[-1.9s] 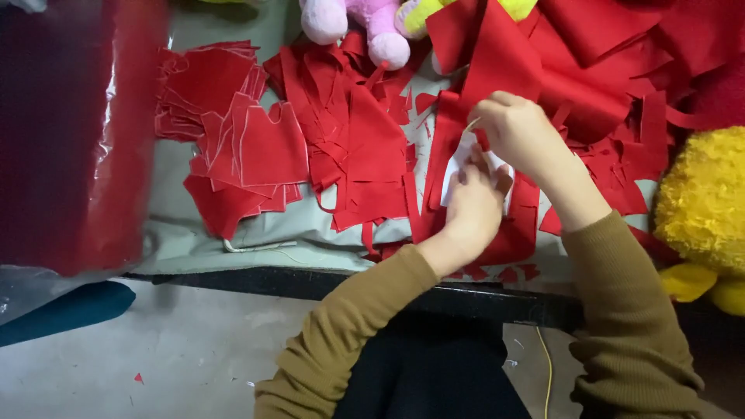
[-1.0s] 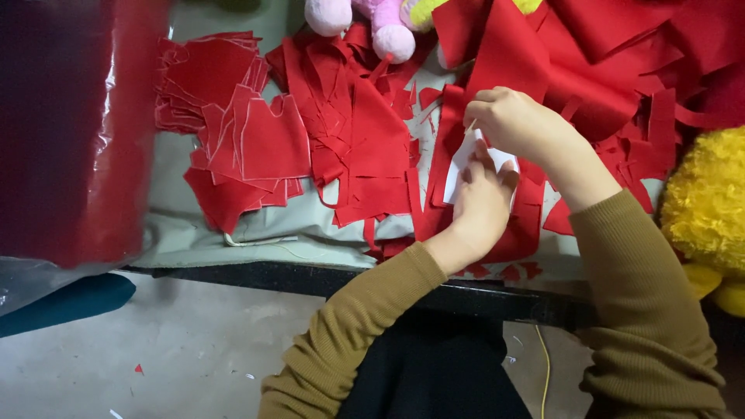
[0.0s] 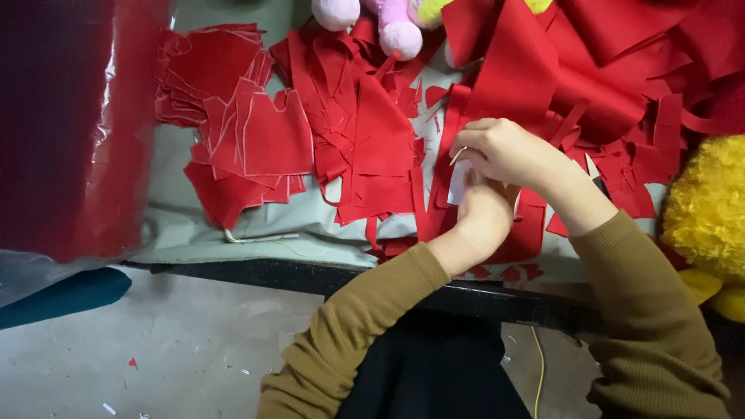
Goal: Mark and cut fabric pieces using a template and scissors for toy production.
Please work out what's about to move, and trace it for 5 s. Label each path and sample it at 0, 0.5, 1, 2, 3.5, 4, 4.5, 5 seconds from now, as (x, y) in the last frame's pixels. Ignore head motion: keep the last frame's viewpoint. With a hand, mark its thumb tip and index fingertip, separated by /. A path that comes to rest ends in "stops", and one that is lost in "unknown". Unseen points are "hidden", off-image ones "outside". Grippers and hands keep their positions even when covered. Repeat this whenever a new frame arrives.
yellow tailor's chalk: (458, 156) (472, 139) (464, 152) (476, 136) (447, 214) (468, 161) (468, 172) hidden
left hand: (511, 218)/(507, 194) (511, 202)/(513, 171) (516, 223)/(516, 182) (511, 208)/(515, 171) (517, 211)/(510, 184) (519, 204)/(497, 185) (508, 207)/(503, 174) (504, 206)/(501, 190)
right hand: (459, 156)/(461, 155) (478, 135)/(474, 140) (472, 149)/(468, 150) (486, 136)/(477, 139) (461, 191)/(472, 152) (477, 166)/(471, 160) (469, 182)/(468, 172) (448, 210)/(450, 204)

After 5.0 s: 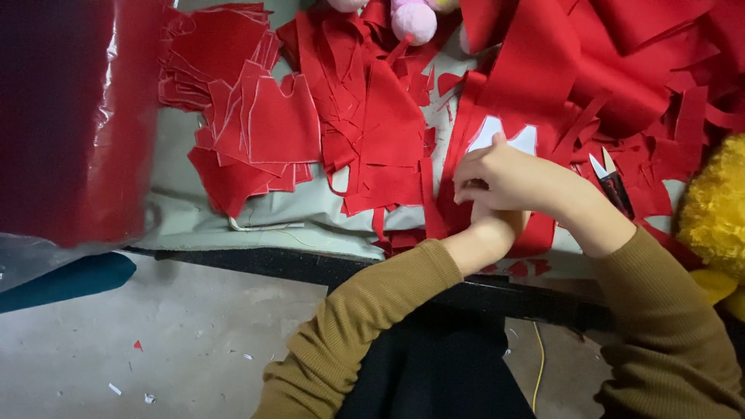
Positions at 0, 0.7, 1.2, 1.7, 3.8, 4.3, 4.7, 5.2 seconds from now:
yellow tailor's chalk: hidden hidden (509, 90) (590, 110) (470, 168) (475, 145) (468, 161) (471, 169)
left hand: (515, 197)/(512, 180) (520, 203)/(515, 194) (512, 212)/(533, 168) (528, 199)/(527, 155) (512, 201)/(501, 183) (522, 198)/(512, 174) (518, 198)/(506, 174) (532, 207)/(526, 160)
right hand: (458, 200)/(460, 194) (456, 201)/(459, 193) (508, 100)/(519, 89) (598, 108)/(601, 104) (471, 178)/(470, 172) (474, 158)/(478, 151) (465, 171)/(470, 165) (470, 185)/(465, 174)

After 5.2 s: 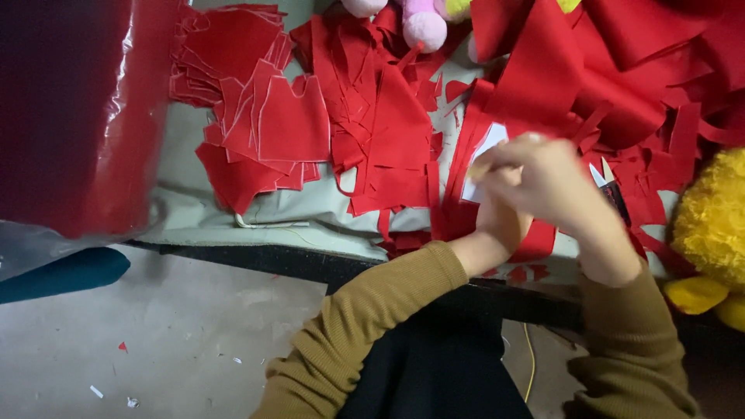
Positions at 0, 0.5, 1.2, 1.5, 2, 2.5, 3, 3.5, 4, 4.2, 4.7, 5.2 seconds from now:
white paper template: (491, 162) (512, 169) (468, 152) (471, 154) (477, 152) (462, 132) (460, 124) (455, 126) (454, 127) (456, 135) (468, 119) (460, 145)
yellow tailor's chalk: (478, 170) (601, 116) (595, 131) (591, 132) (567, 141) (573, 143) (562, 160) (574, 164) (574, 164) (573, 164) (569, 165) (564, 158)
left hand: (532, 212)/(527, 165) (514, 197)/(518, 155) (430, 130)/(446, 106) (456, 169)/(454, 118) (465, 183)/(470, 137) (457, 162)/(451, 106) (453, 153)/(452, 102) (461, 161)/(461, 122) (459, 163)/(457, 117) (456, 152)/(458, 100) (452, 119)/(445, 74) (449, 163)/(469, 130)
right hand: (477, 186)/(473, 175) (609, 120)/(613, 114) (603, 130)/(600, 126) (595, 134)/(592, 129) (568, 147)/(568, 133) (578, 153)/(582, 129) (570, 151)/(569, 137) (508, 174)/(492, 149) (515, 173)/(496, 153) (560, 154)/(561, 126) (553, 175)/(557, 147) (550, 162)/(556, 143)

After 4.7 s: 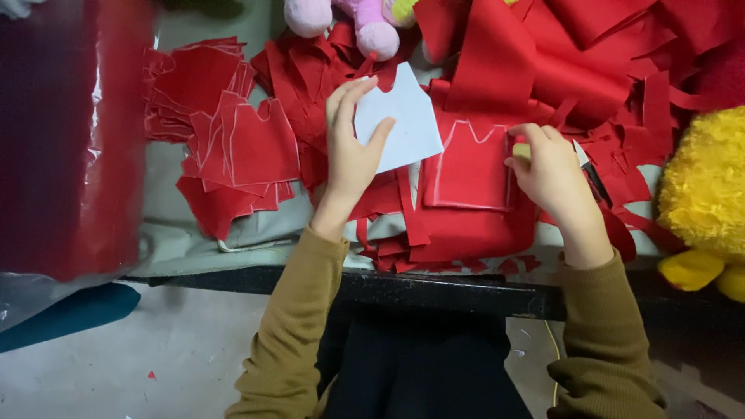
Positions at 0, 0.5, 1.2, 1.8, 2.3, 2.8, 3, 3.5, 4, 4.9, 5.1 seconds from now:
white paper template: (397, 122) (405, 146) (410, 154) (408, 165) stops
yellow tailor's chalk: (523, 151) (513, 145) (490, 158) (490, 159) (490, 159) (490, 159) (490, 159) (489, 159) (490, 159) (455, 177) (449, 179)
left hand: (394, 122)/(376, 81) (406, 164)/(419, 130) (421, 192)/(431, 150) (416, 195)/(427, 157) (419, 200)/(429, 159) (418, 199)/(429, 160) (417, 199)/(429, 161) (416, 201)/(428, 163) (421, 202)/(426, 168) (426, 207)/(422, 171) (426, 207)/(422, 171)
right hand: (514, 162)/(514, 134) (506, 150)/(509, 131) (490, 161)/(484, 145) (489, 162)/(484, 145) (487, 164)/(484, 144) (487, 164)/(482, 145) (486, 165)/(482, 145) (487, 166)/(483, 146) (486, 164)/(482, 144) (454, 182)/(453, 164) (447, 180)/(447, 166)

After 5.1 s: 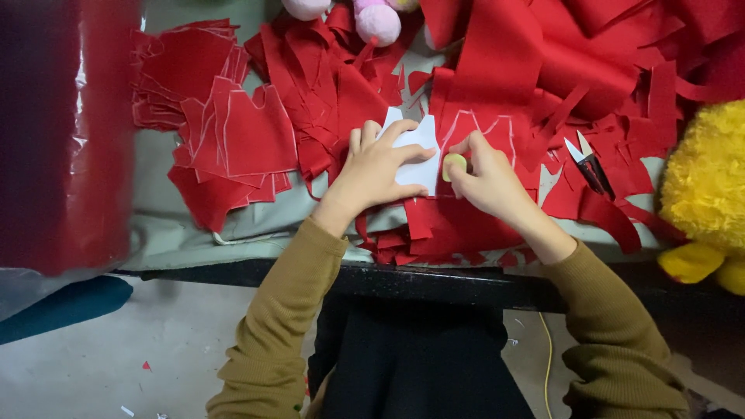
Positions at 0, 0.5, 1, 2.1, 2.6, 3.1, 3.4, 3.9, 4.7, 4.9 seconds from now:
white paper template: (410, 154) (410, 154) (410, 154) (410, 154) (410, 154) (410, 154) (410, 154) (410, 154) (481, 160) (484, 163)
yellow tailor's chalk: (454, 166) (450, 158) (442, 186) (475, 142) (451, 162) (450, 158) (451, 155) (508, 122) hidden hidden
left hand: (429, 196)/(425, 159) (426, 195)/(425, 159) (426, 194)/(423, 160) (424, 196)/(424, 160) (426, 195)/(423, 162) (426, 195)/(424, 161) (427, 195)/(425, 161) (425, 196)/(426, 159) (428, 161)/(426, 142) (436, 180)/(434, 163)
right hand: (451, 168)/(451, 154) (443, 159)/(444, 155) (437, 189)/(439, 185) (471, 141)/(476, 123) (447, 158)/(448, 149) (450, 151)/(450, 149) (449, 147)/(450, 145) (511, 117)/(506, 105) (530, 144)/(531, 149) (525, 140)/(525, 147)

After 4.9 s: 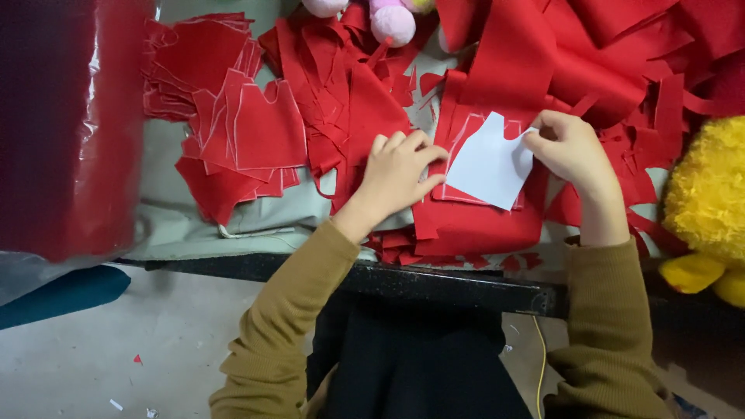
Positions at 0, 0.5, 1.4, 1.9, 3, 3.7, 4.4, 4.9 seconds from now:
yellow tailor's chalk: hidden hidden hidden hidden (515, 123) (509, 134) (511, 140) (509, 144)
left hand: (444, 177)/(443, 160) (443, 197)/(446, 170) (445, 189)/(452, 173) (447, 192)/(455, 168) (465, 195)/(470, 159) (477, 195)/(472, 159) stops
right hand: (534, 141)/(534, 148) (501, 133)/(519, 133) (499, 132)/(518, 133) (503, 131)/(520, 131) (513, 124)/(517, 100) (513, 140)/(489, 133) (516, 149)/(489, 142) (516, 151)/(490, 145)

